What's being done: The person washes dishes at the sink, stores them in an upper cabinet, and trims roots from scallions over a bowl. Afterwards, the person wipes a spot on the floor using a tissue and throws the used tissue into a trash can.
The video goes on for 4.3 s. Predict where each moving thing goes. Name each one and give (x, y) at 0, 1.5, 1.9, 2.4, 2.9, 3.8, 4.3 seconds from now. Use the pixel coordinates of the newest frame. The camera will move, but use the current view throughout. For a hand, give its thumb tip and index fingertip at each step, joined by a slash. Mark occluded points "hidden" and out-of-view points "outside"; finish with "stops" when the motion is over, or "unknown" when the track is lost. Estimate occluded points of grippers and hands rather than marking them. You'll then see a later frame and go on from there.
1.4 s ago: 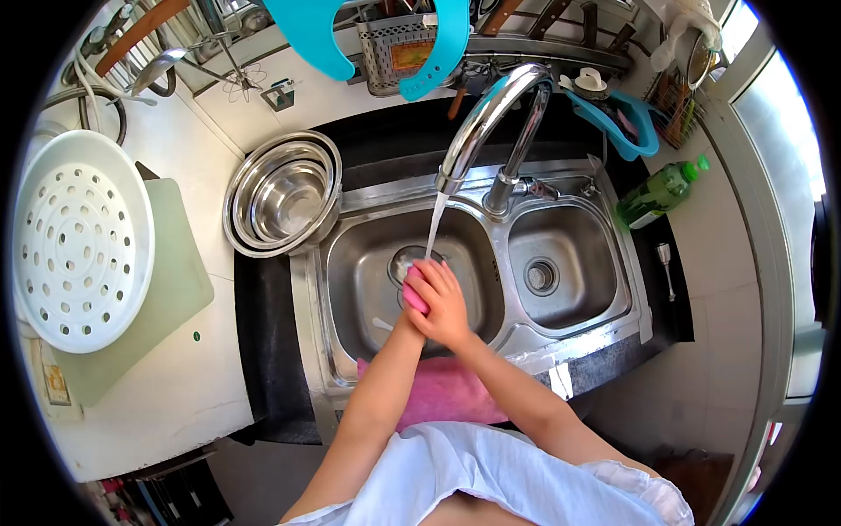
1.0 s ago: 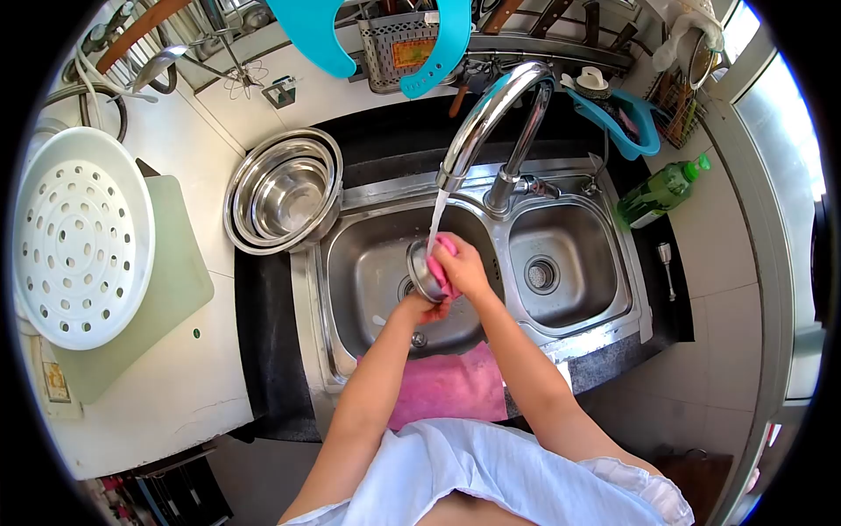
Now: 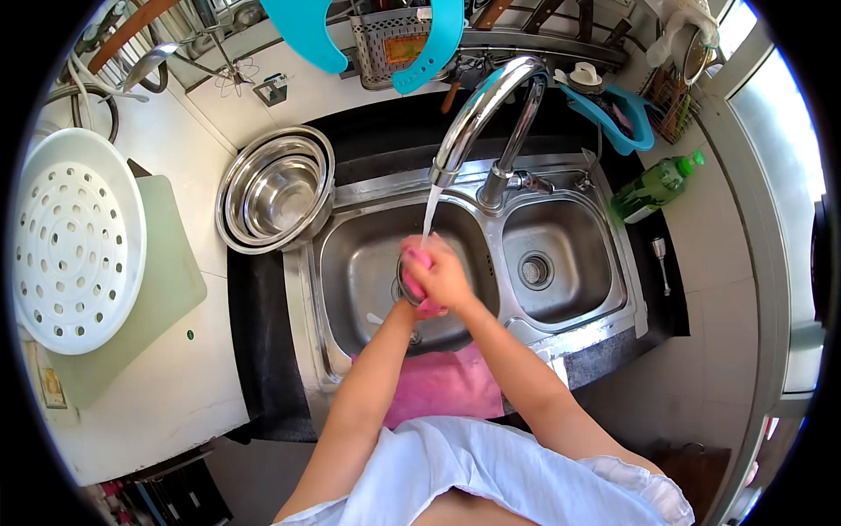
small steel bowl: (407, 279) (415, 283) (410, 278) (411, 278) (424, 269) (412, 268) (405, 288)
small pink dishcloth: (418, 274) (498, 283) stops
left hand: (435, 260)/(455, 270) (416, 292)/(410, 267) (388, 288)/(387, 271) (396, 276)/(382, 263) (411, 286)/(395, 264) (396, 285)/(384, 256) (381, 293)/(380, 263)
right hand: (411, 259)/(413, 245) (413, 240)/(404, 251) (426, 272)/(436, 253) (440, 281)/(441, 259) (410, 287)/(410, 281) (400, 284)/(399, 284) (415, 284)/(416, 273)

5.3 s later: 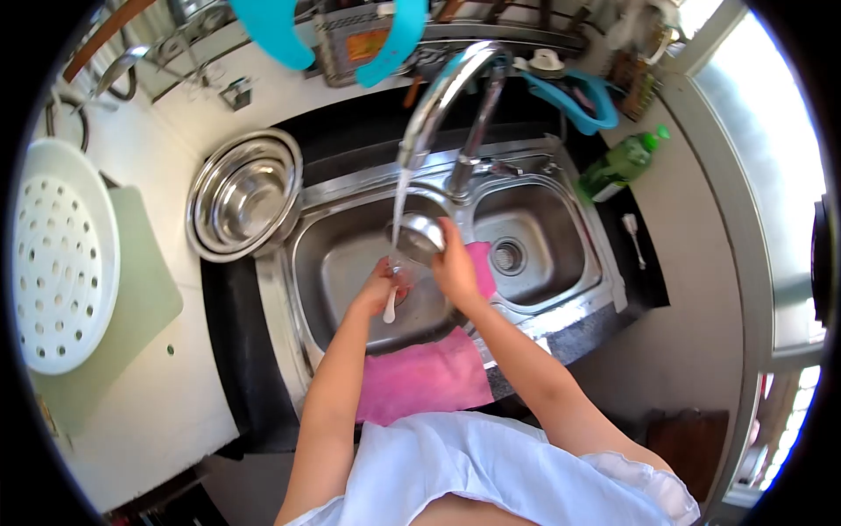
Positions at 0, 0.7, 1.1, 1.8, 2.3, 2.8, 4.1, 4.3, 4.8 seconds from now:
small steel bowl: (419, 237) (442, 238) (399, 254) (387, 258) (386, 271) (372, 276) (388, 265) (390, 268) (395, 269)
white-handled spoon: (392, 295) (382, 303) (374, 341) hidden hidden (359, 343) (388, 337) (383, 334) hidden
left hand: (402, 276)/(400, 264) (394, 251)/(400, 251) (382, 266)/(381, 266) (362, 275)/(349, 246) (361, 285)/(356, 260) (361, 275)/(358, 275) (387, 285)/(382, 277) (391, 267)/(399, 277) (379, 267)/(375, 266)
right hand: (440, 254)/(444, 221) (465, 255)/(473, 226) (410, 273)/(412, 258) (386, 260)/(391, 259) (394, 261)/(394, 263) (403, 262)/(408, 246) (404, 275)/(407, 257) (412, 271)/(413, 247) (417, 275)/(409, 260)

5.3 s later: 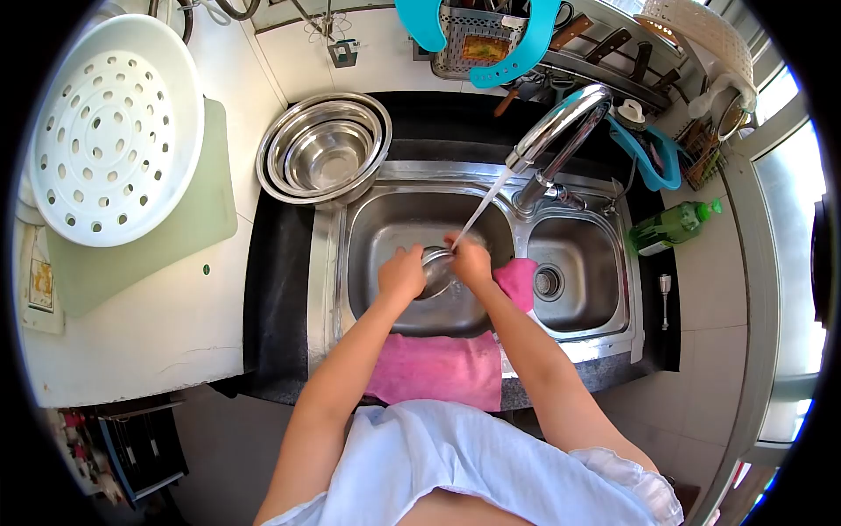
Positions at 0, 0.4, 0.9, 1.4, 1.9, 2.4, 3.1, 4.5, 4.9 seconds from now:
small steel bowl: (435, 270) (441, 254) (440, 263) (432, 256) (453, 258) (445, 236) (479, 231) (474, 234) (458, 240)
white-handled spoon: hidden hidden (396, 314) (410, 312) (428, 307) (417, 297) (436, 289) (439, 290) (414, 294)
left hand: (414, 265)/(417, 246) (417, 255)/(417, 236) (422, 271)/(420, 264) (415, 265)/(412, 255) (462, 272)/(461, 285) (428, 257)/(434, 261) (458, 249)/(465, 245) (454, 245)/(459, 242) (433, 249)/(433, 241)
right hand: (445, 253)/(448, 241) (435, 271)/(436, 267) (457, 268)/(458, 252) (448, 264)/(452, 249) (454, 217)/(449, 219) (469, 206)/(461, 219) (514, 206)/(497, 211) (509, 205)/(497, 211) (483, 209)/(475, 212)

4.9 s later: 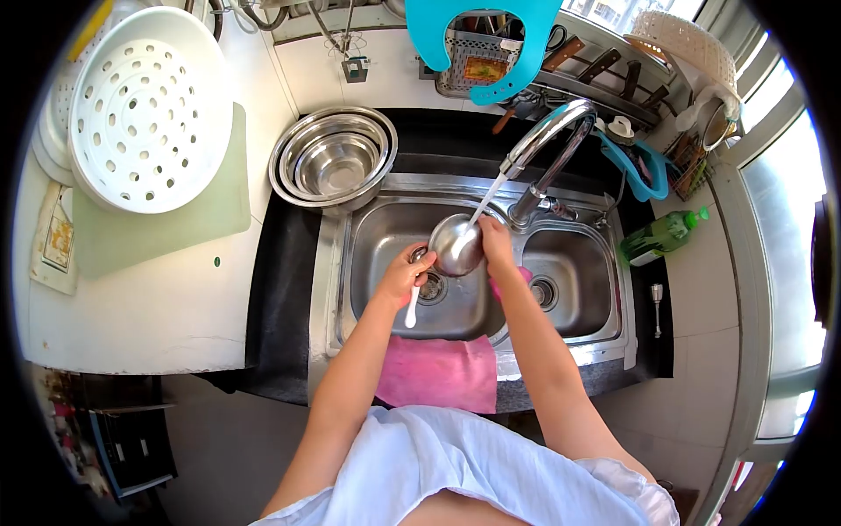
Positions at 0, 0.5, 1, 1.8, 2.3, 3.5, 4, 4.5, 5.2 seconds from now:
small steel bowl: (456, 246) (450, 244) (447, 251) (496, 238) (509, 249) (478, 244) (448, 261) (476, 266) (568, 266)
white-handled spoon: (414, 295) (424, 307) (414, 297) (437, 286) (437, 280) (431, 295) (411, 300) (430, 276) (442, 268)
left hand: (433, 252)/(433, 247) (447, 264)/(446, 255) (414, 243)/(424, 245) (463, 246)/(464, 249) (464, 235)/(465, 247) (448, 229)/(448, 249) (435, 255)/(430, 262) (440, 244)/(444, 242) (472, 241)/(461, 251)
right hand: (480, 218)/(472, 221) (459, 231)/(462, 215) (472, 222)/(464, 228) (532, 232)/(520, 221) (540, 241)/(529, 234) (508, 230)/(497, 228) (447, 225)/(455, 235) (486, 242)/(491, 257) (600, 253)/(593, 266)

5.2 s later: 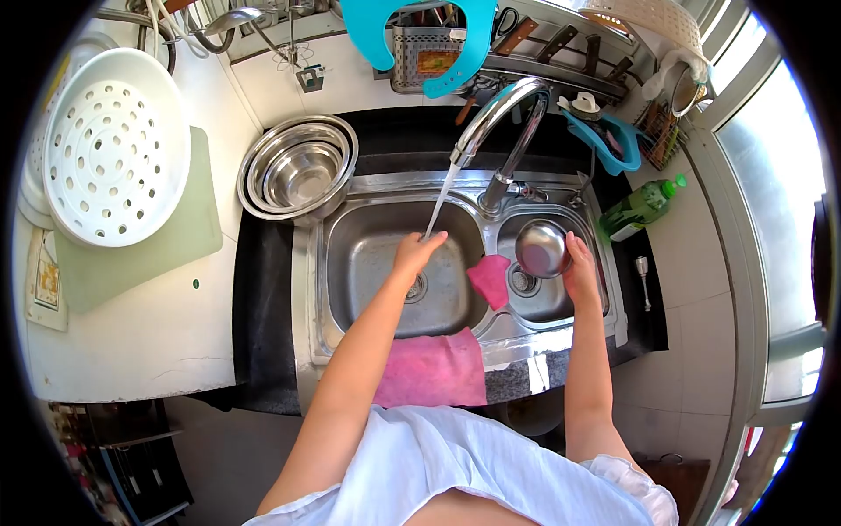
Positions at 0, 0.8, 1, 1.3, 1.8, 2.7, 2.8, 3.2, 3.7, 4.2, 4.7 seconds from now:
small steel bowl: (541, 249) (542, 230) (546, 231) (548, 233) (509, 260) (457, 235) (439, 284) (465, 245) (417, 302) (181, 481) (134, 479)
white-handled spoon: (414, 265) (427, 254) (415, 262) (419, 253) (393, 256) (337, 273) (378, 289) (337, 283) (222, 443) (191, 496) (147, 499)
left hand: (440, 234)/(432, 246) (439, 249)/(437, 247) (428, 258)/(427, 253) (429, 258)/(429, 252) (402, 255)/(404, 249) (322, 250)/(322, 243) (369, 291)/(368, 290) (339, 283)/(350, 262) (333, 401)/(337, 384) (178, 486)/(188, 483) (141, 492)/(145, 493)
right hand: (574, 232)/(567, 246) (548, 205)/(547, 194) (548, 206)/(547, 197) (546, 207)/(544, 199) (533, 231)/(523, 223) (489, 235)/(486, 243) (443, 277)/(448, 278) (481, 251)/(480, 256) (405, 315)/(409, 311) (192, 492)/(184, 487) (134, 484)/(133, 483)

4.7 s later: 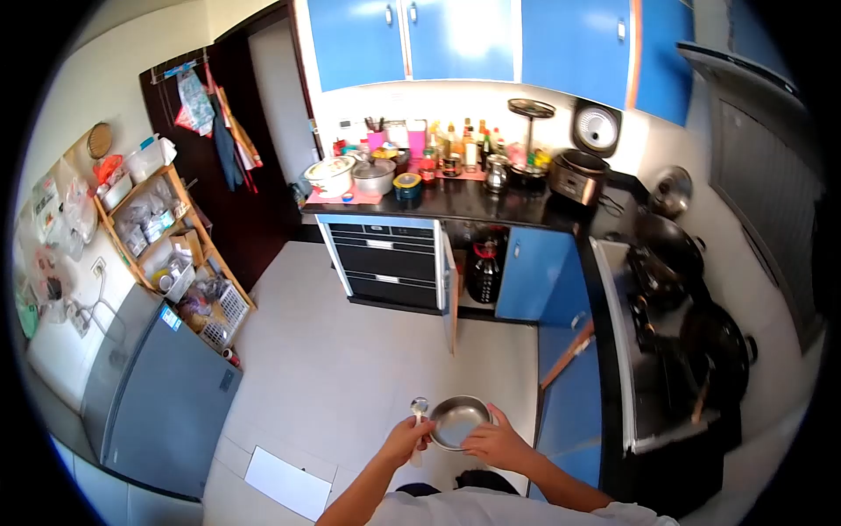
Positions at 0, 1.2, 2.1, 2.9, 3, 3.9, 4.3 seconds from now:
small steel bowl: (460, 422) (389, 183) (404, 123) (449, 51) stops
white-handled spoon: (418, 426) (367, 182) (384, 119) (385, 123) (386, 122) (408, 79) hidden
left hand: (432, 423)/(430, 427) (373, 181)/(371, 182) (388, 116)/(389, 119) (386, 121)/(389, 123) (386, 120)/(390, 122) (373, 146)/(375, 142) (372, 149)/(375, 147)
right hand: (467, 453)/(467, 449) (426, 75)/(428, 76) (404, 121)/(402, 115) (441, 49)/(445, 46) (433, 45)/(436, 43) (414, 72)/(415, 72) (428, 47)/(422, 47)

